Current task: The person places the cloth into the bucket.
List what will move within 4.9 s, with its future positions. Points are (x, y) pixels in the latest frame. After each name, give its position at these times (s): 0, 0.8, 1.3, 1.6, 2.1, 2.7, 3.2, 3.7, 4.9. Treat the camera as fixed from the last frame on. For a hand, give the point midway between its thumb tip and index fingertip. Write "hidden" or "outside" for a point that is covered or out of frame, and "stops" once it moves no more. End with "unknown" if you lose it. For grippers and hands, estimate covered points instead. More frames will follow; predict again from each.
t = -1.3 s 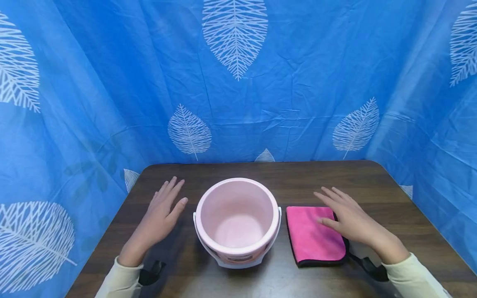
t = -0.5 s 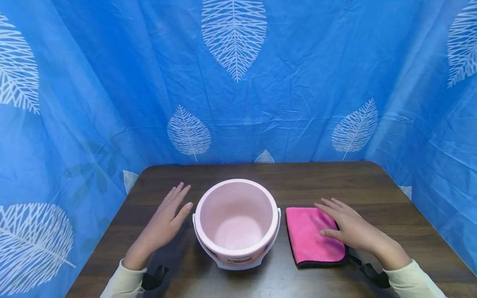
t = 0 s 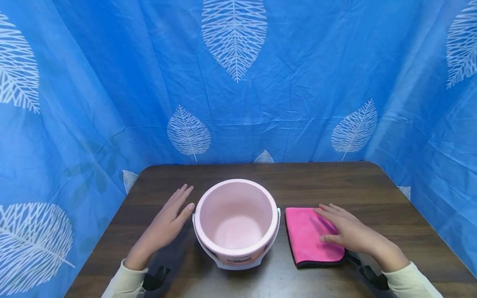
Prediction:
pink cloth with black trim: (315, 237) (315, 237) (315, 237) (315, 237) (314, 237) (312, 237) (309, 234) (311, 221) (306, 203)
left hand: (194, 196) (200, 198) (204, 199) stops
right hand: (319, 227) (320, 237) (322, 239) (322, 240) (322, 241) (321, 239) (320, 234) (323, 224) (321, 204)

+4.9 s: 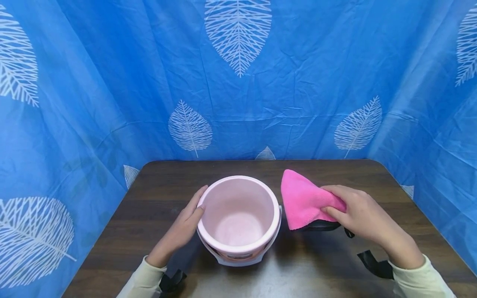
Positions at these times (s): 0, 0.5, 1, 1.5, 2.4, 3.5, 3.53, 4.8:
pink cloth with black trim: (309, 201) (301, 196) (294, 194) (284, 193) (266, 196) (247, 204) (247, 204) (238, 215)
right hand: (324, 203) (315, 195) (307, 192) (297, 191) (280, 189) (258, 193) (258, 193) (243, 206)

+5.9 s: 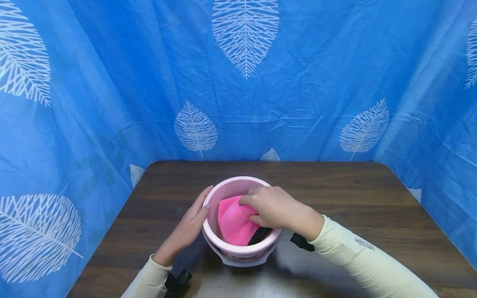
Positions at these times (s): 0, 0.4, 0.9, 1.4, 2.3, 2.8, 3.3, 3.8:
right hand: (247, 214) (246, 215) (246, 217) (247, 221) (244, 220) (247, 217) (254, 213) (264, 206)

